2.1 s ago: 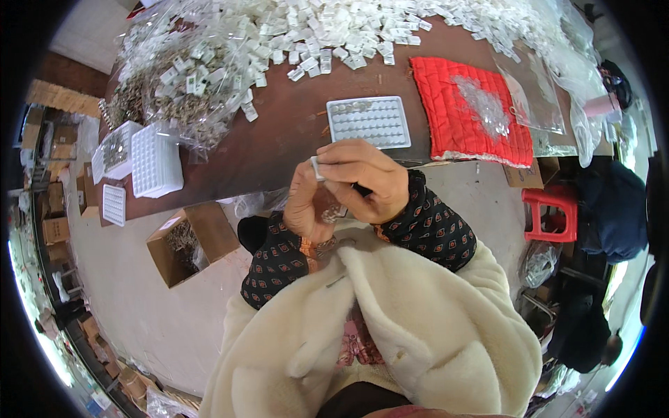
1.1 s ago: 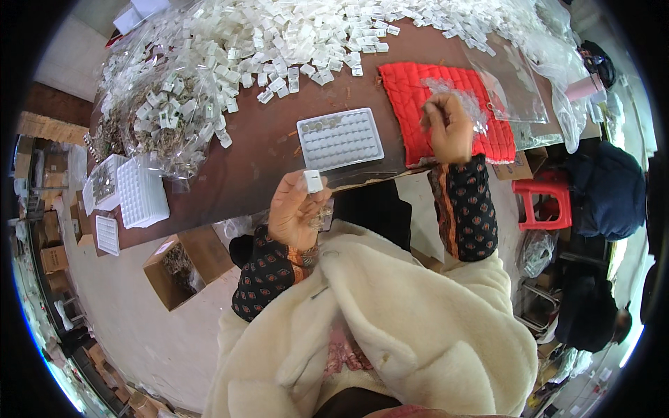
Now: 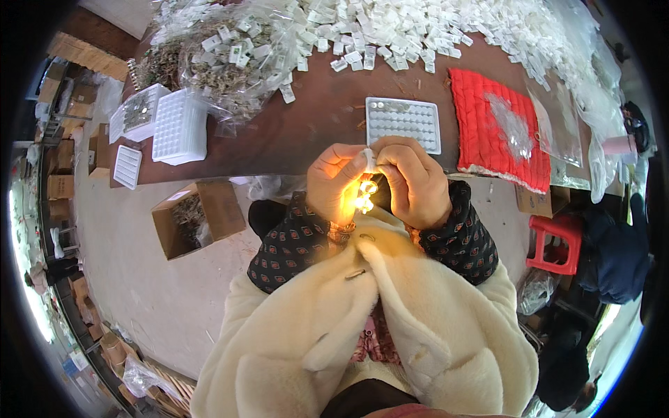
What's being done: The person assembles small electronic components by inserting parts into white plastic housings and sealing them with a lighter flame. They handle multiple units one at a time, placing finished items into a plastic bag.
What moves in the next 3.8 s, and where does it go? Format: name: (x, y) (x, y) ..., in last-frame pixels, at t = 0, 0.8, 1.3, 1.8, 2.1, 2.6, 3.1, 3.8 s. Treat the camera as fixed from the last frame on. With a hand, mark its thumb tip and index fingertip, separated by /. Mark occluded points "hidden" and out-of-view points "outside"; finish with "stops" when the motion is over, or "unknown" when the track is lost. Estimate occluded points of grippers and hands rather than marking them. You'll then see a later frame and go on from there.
small white battery housing with LED string: (369, 160) (367, 161) (364, 177) (337, 199) (251, 140) hidden hidden hidden
left hand: (361, 160)/(366, 153) (352, 156)/(359, 150) (356, 170)/(357, 162) (334, 199)/(334, 191) (243, 148)/(239, 137) (250, 206)/(251, 198) (306, 176)/(305, 173) (288, 188)/(285, 180)
right hand: (388, 163)/(385, 157) (392, 158)/(377, 148) (379, 171)/(369, 160) (349, 198)/(344, 192) (321, 208)/(316, 195) (300, 188)/(297, 184) (334, 200)/(331, 199) (294, 190)/(291, 183)

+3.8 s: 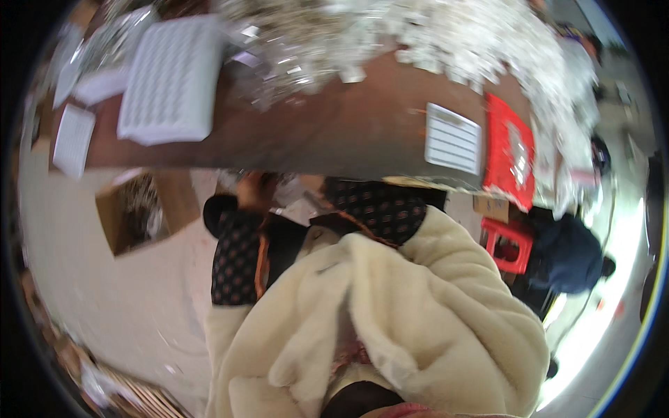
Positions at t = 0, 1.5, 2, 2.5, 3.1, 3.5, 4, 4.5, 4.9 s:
tangled bunch of LED wire strings: hidden (364, 128) (264, 192) (263, 193) (263, 195) (321, 272) (275, 213) hidden hidden
coiled LED string with small circuit board: hidden hidden (390, 99) (403, 119) (397, 71) (398, 77) stops
coiled LED string with small circuit board: hidden hidden hidden hidden hidden hidden (420, 171) (426, 168) (452, 180)
left hand: (276, 177)/(271, 168) (361, 117)/(367, 89) (243, 199)/(242, 178) (250, 148)/(248, 144) (243, 198)/(248, 183) (288, 268)/(301, 245) (265, 192)/(271, 180) (298, 187)/(297, 175) (402, 208)/(405, 187)
right hand: (286, 181)/(281, 172) (374, 117)/(377, 107) (409, 101)/(410, 93) (435, 132)/(440, 118) (393, 139)/(398, 105) (328, 249)/(307, 232) (427, 169)/(421, 152) (421, 170)/(396, 155) (448, 187)/(435, 171)

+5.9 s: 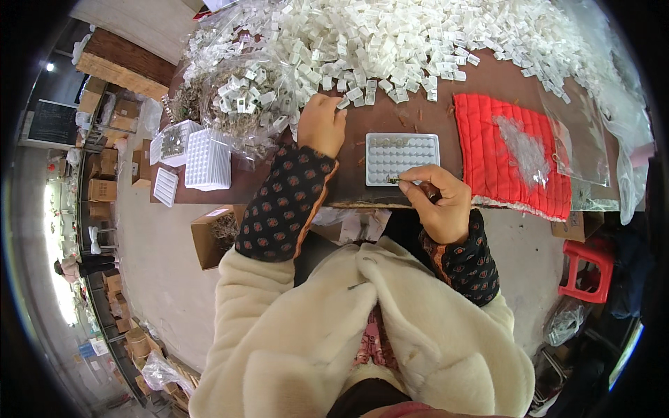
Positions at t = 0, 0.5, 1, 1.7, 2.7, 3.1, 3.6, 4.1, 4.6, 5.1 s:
coiled LED string with small circuit board: (414, 185) (419, 181) (381, 208) (361, 209) (331, 204) (331, 204) (329, 203) (343, 212) (349, 213) (354, 217)
small white hinged plastic housing: (343, 102) (362, 137) (329, 188) (313, 189) (312, 184) (314, 186) (306, 186) (301, 195) (301, 194) (312, 189)
left hand: (343, 113)/(340, 103) (367, 154)/(356, 132) (341, 203)/(332, 192) (329, 208)/(313, 193) (316, 204)/(313, 189) (318, 204)/(322, 187) (318, 205)/(309, 187) (316, 207)/(297, 201) (317, 209)/(299, 200) (313, 199)/(310, 193)
right hand: (406, 186)/(405, 179) (406, 184)/(407, 173) (367, 205)/(363, 197) (348, 209)/(340, 200) (341, 209)/(329, 201) (344, 209)/(329, 202) (341, 211)/(328, 201) (333, 217)/(329, 198) (335, 206)/(341, 196) (332, 212)/(342, 205)

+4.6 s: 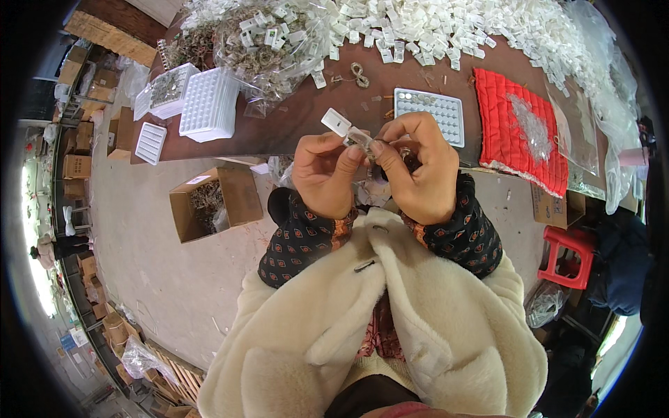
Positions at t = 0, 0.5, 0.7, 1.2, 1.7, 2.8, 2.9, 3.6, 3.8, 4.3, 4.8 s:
coiled LED string with small circuit board: (395, 157) (394, 164) (399, 164) (400, 161) (384, 157) (390, 163) (394, 168) (393, 168) (392, 167) (391, 165) (391, 170)
small white hinged plastic housing: (347, 130) (353, 130) (364, 129) (353, 128) (350, 124) (385, 124) (386, 125) (389, 120) (383, 122) stops
silver button cell batteries: hidden hidden hidden hidden hidden hidden hidden hidden (408, 97) (395, 131) (389, 134)
left hand: (355, 151)/(336, 140) (346, 143)/(342, 137) (355, 141)/(355, 136) (356, 146)/(342, 139) (347, 139)/(341, 130) (377, 143)/(376, 131) (376, 144)/(376, 131) (377, 136)/(380, 128) (371, 133)/(375, 125) (369, 134)/(370, 127) (372, 140)/(375, 130)
right hand: (381, 148)/(390, 137) (372, 157)/(385, 148) (379, 156)/(394, 148) (379, 152)/(396, 142) (392, 156)/(398, 144) (402, 142)/(396, 133) (405, 139)/(398, 130) (403, 136)/(394, 124) (416, 115)/(411, 99) (407, 126)/(409, 116) (404, 131)/(401, 125)

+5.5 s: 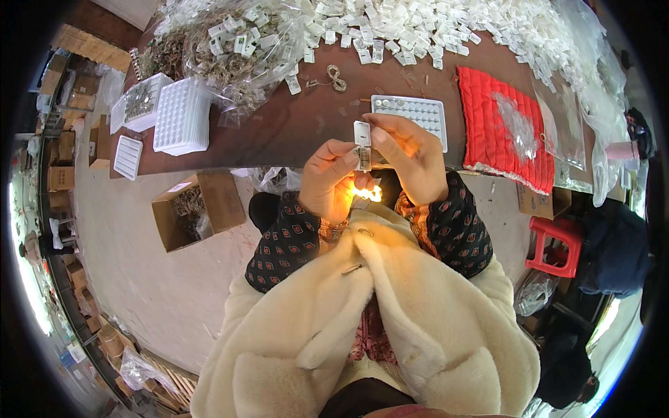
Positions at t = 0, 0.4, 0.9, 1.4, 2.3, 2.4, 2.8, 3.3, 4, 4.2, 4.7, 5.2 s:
small white hinged plastic housing: (363, 144) (361, 156) (360, 157) (358, 156) (370, 152) (372, 154) (380, 158) (382, 163) (375, 163) (350, 138) hidden hidden
small white hinged plastic housing: hidden hidden hidden hidden hidden hidden hidden hidden hidden hidden (358, 48) (309, 123)
left hand: (347, 155)/(350, 149) (345, 154)/(356, 147) (345, 154)/(357, 147) (341, 153)/(358, 143) (355, 149)/(365, 146) (357, 151)/(366, 147) (365, 155)/(374, 146) (370, 159)/(375, 151) (367, 160)/(366, 150) (340, 137)/(336, 124) (295, 84)/(294, 75) (303, 131)/(312, 127)
right hand: (377, 136)/(370, 122) (372, 167)/(370, 155) (374, 171)/(370, 156) (370, 171)/(369, 156) (493, 114)/(495, 108) (494, 116)/(496, 110) (486, 125)/(485, 117) (406, 166)/(396, 152) (392, 161)/(390, 156) (390, 122)/(385, 112) (360, 57)/(364, 48) (331, 95)/(323, 87)

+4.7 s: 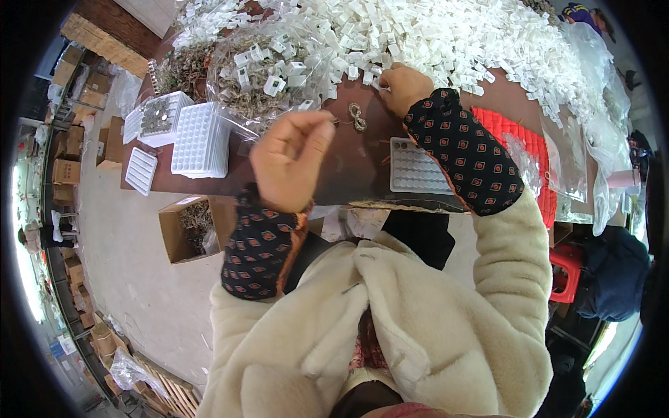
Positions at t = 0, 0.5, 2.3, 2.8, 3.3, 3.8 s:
coiled LED string with small circuit board: (358, 117) (357, 123) (376, 219) (375, 213) (376, 214) (352, 222)
small white hinged plastic housing: (378, 84) (329, 161) (334, 202) (327, 193) (331, 196) (330, 185)
left hand: (322, 127)/(321, 117) (324, 169)/(332, 165) (347, 225)/(330, 212) (340, 214)/(320, 206) (337, 214)/(318, 206) (330, 201)/(319, 190)
right hand: (379, 93)/(384, 84) (353, 136)/(346, 127) (370, 229)/(362, 216) (357, 218)/(353, 203) (365, 218)/(367, 205) (356, 214)/(361, 201)

